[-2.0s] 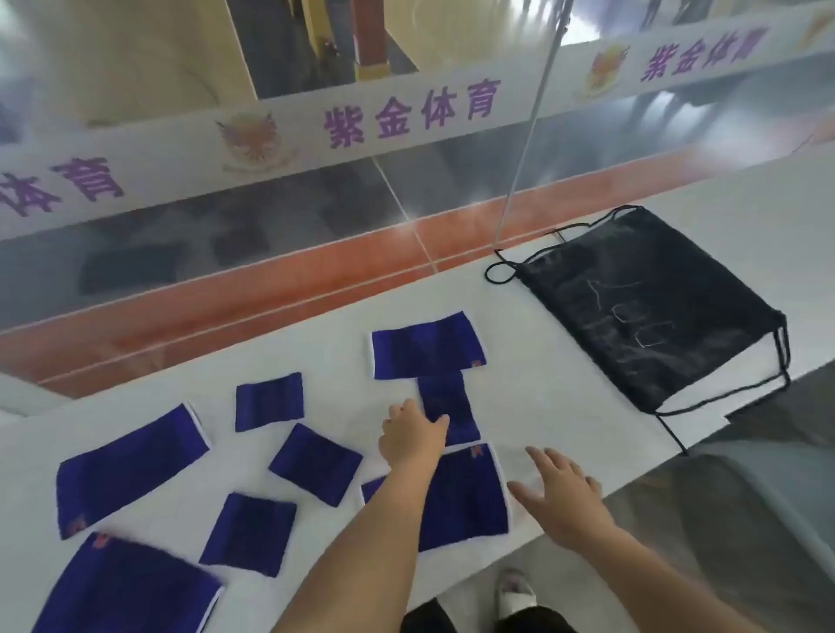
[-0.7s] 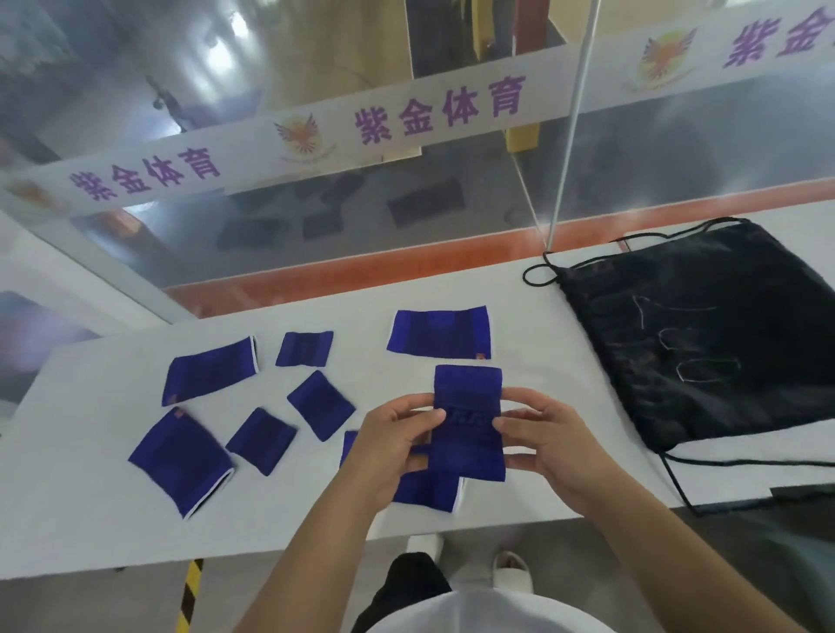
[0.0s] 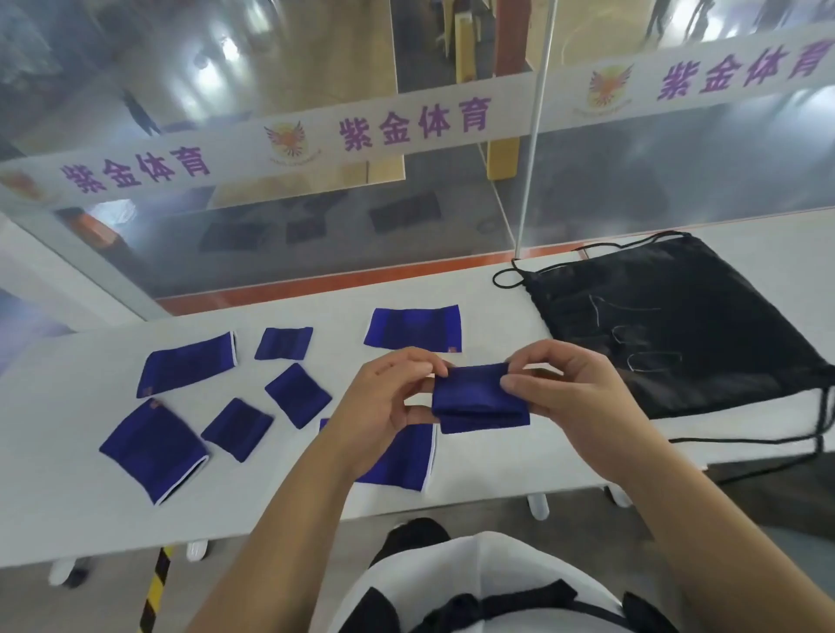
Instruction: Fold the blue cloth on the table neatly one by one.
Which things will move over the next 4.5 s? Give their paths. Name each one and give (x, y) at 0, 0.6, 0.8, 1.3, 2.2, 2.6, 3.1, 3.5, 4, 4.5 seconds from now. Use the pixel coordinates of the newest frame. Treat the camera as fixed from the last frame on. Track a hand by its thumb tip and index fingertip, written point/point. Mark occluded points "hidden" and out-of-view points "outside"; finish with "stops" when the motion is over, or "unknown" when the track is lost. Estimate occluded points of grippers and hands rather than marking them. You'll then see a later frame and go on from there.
small blue cloth wristband: (480, 397) (331, 456) (297, 472) (231, 475) (228, 479) (191, 486) stops
small blue cloth wristband: (237, 429) (237, 429) (237, 429) (237, 429) (237, 429) (237, 429) (243, 420) (208, 411) (193, 428) (173, 406)
left hand: (431, 366)/(453, 372) (327, 443)/(319, 428) (296, 472)/(302, 454) (252, 500)/(262, 466) (250, 511)/(267, 477) (218, 437)/(220, 404) (221, 414)/(229, 389) (153, 408)/(175, 383) (169, 418)/(175, 386) (160, 419)/(168, 381)
right hand: (509, 381)/(507, 376) (358, 459)/(357, 423) (329, 466)/(341, 433) (279, 488)/(277, 474) (270, 510)/(279, 485) (264, 477)/(285, 454) (273, 495)/(292, 477) (234, 428)/(249, 412) (208, 432)/(206, 419) (179, 412)/(163, 398)

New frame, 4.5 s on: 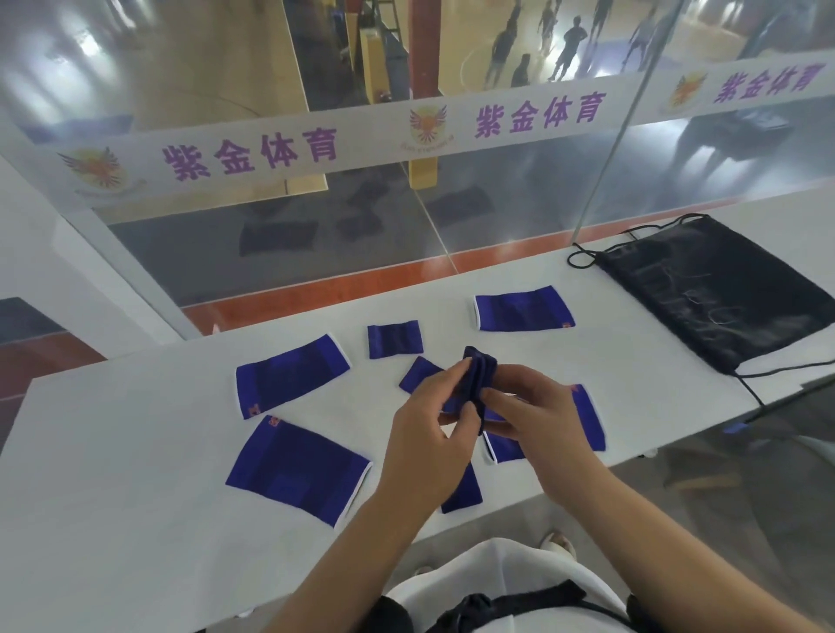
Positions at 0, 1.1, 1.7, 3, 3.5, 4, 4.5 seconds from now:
small blue cloth wristband: (474, 384) (467, 488) (454, 483) stops
small blue cloth wristband: (420, 376) (420, 376) (420, 376) (420, 376) (420, 376) (441, 391) (445, 392)
left hand: (470, 397)/(465, 358) (457, 477)/(460, 456) (449, 478)/(431, 458) (448, 500)/(438, 460) (432, 429)/(417, 403) (436, 395)/(407, 374) (434, 397)/(414, 385)
right hand: (483, 389)/(476, 375) (482, 472)/(472, 458) (465, 495)/(465, 488) (470, 495)/(467, 481) (497, 475)/(497, 445) (589, 503)/(590, 477) (574, 422)/(565, 405)

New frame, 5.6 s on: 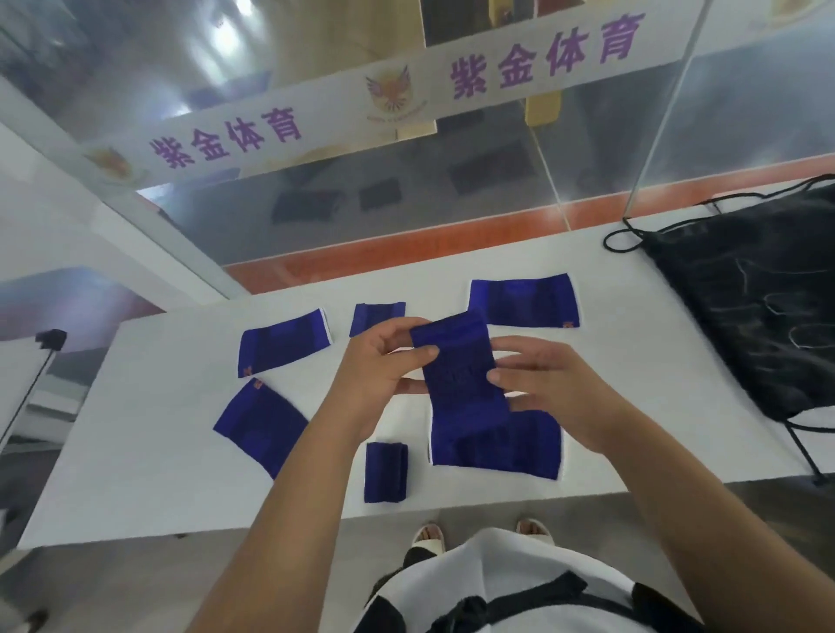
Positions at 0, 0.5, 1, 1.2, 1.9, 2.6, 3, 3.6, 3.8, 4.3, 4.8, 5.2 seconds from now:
small blue cloth wristband: (461, 372) (493, 382) (516, 410) (479, 402) (383, 444) (383, 477) (386, 468) stops
small blue cloth wristband: (377, 317) (377, 317) (377, 317) (377, 317) (377, 317) (377, 317) (377, 317) (377, 317) (377, 317) (377, 317) (377, 317) (380, 339)
left hand: (434, 345)/(433, 323) (463, 391)/(471, 359) (489, 387)/(487, 367) (459, 390)/(455, 355) (361, 439)/(366, 427) (361, 479)/(366, 456) (362, 469)/(369, 445) (365, 461)/(377, 437) (363, 464)/(373, 431) (367, 473)/(383, 443) (366, 367)/(374, 332) (371, 357)/(380, 349)
right hand: (488, 374)/(478, 348) (524, 374)/(497, 360) (528, 397)/(521, 374) (488, 390)/(471, 339) (393, 437)/(388, 409) (395, 471)/(394, 459) (397, 465)/(397, 457) (391, 466)/(397, 453) (382, 478)/(385, 455) (384, 484)/(392, 475) (393, 460)/(415, 435) (422, 497)/(440, 479)

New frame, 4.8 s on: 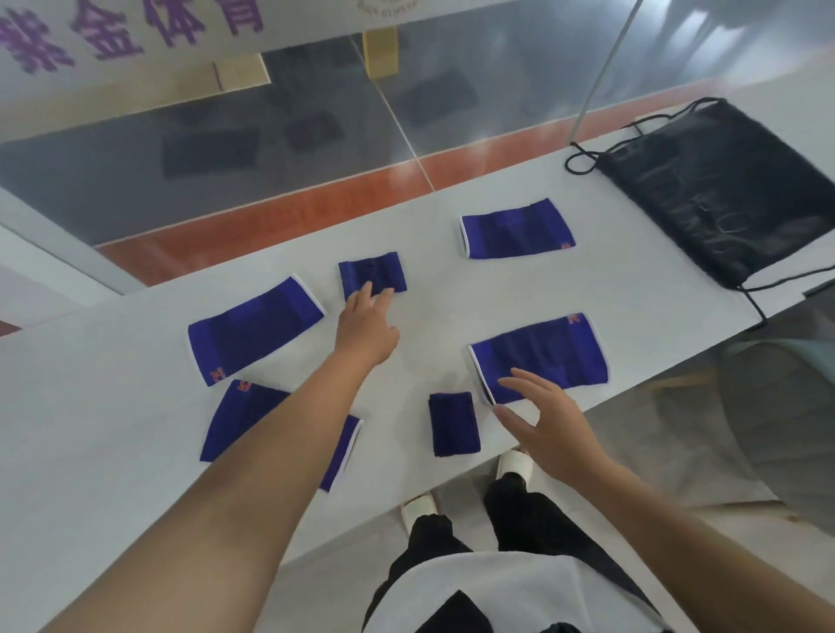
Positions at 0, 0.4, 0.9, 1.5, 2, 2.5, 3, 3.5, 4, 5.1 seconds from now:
small blue cloth wristband: (372, 274) (384, 296) (471, 325) (524, 319) (545, 327) (514, 347) (474, 428) (456, 421) stops
left hand: (390, 326)/(384, 287) (387, 316)/(390, 305) (442, 309)/(451, 302) (509, 345)/(500, 303) (544, 318)/(506, 298) (510, 336)/(477, 304) (464, 435)/(457, 415) (443, 426)/(443, 401) (445, 422)/(443, 400) (441, 436)/(428, 386)
right hand: (494, 406)/(498, 376) (535, 432)/(535, 411) (529, 337)/(527, 306) (560, 308)/(542, 297) (568, 324)/(560, 302) (520, 329)/(502, 328) (492, 432)/(495, 420) (473, 419)/(463, 404) (468, 418)/(460, 405) (468, 437)/(460, 421)

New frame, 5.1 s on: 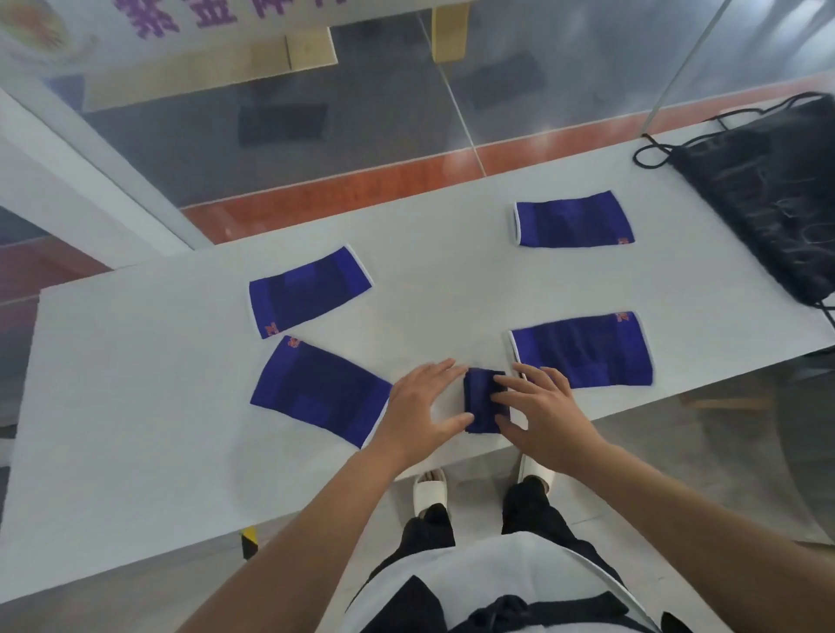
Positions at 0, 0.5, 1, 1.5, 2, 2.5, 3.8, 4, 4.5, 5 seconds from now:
small blue cloth wristband: (485, 399) (480, 401) (481, 395) (453, 346) (450, 337) stops
large blue cloth sleeve with white trim: (322, 390) (322, 390) (322, 390) (344, 397) (388, 401) (390, 388) (430, 415) (410, 434) (387, 451) (376, 430)
left hand: (471, 412)/(462, 363) (377, 442)/(355, 397) (365, 455)/(370, 434) (381, 449)/(386, 440) (347, 391)/(361, 372) (291, 409)/(290, 392) (385, 406)/(382, 375) (358, 418)/(368, 394) (365, 458)/(334, 414) (348, 451)/(343, 409)
right hand: (497, 417)/(490, 401) (469, 424)/(467, 396) (487, 436)/(479, 389) (467, 385)/(451, 345) (437, 404)/(405, 345) (453, 347)/(420, 350) (436, 381)/(418, 381) (441, 403)/(419, 399) (408, 436)/(402, 425) (393, 426)/(409, 389)

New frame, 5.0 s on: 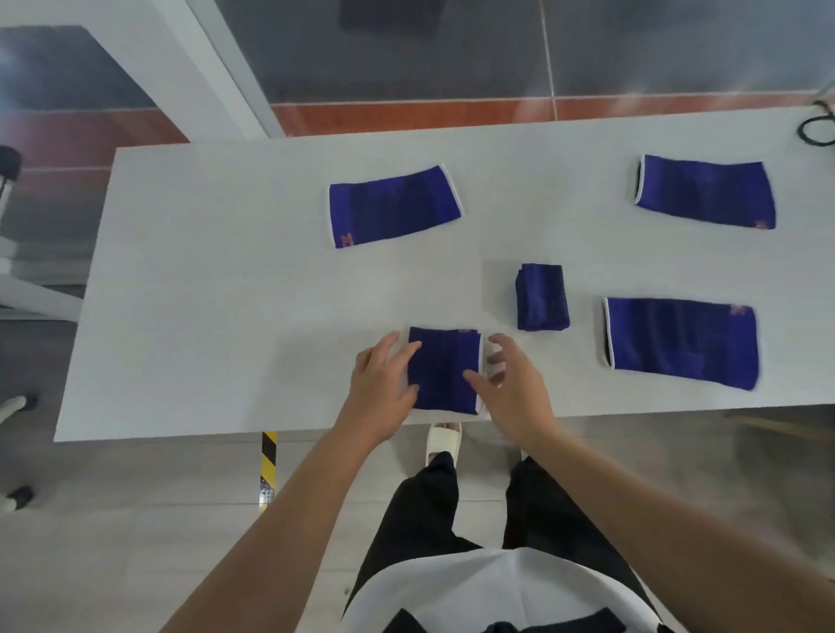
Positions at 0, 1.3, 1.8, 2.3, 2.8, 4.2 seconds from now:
large blue cloth sleeve with white trim: (681, 341) (681, 341) (681, 341) (681, 341) (704, 331) (728, 344)
left hand: (413, 383)/(414, 340) (638, 350)/(648, 303) (670, 343)/(653, 297) (653, 346)/(622, 293) (665, 328)/(641, 301) (731, 328)/(723, 286)
right hand: (467, 369)/(489, 336) (714, 378)/(745, 338) (701, 349)/(699, 309) (712, 373)/(692, 328) (713, 381)/(679, 340) (765, 382)/(734, 351)

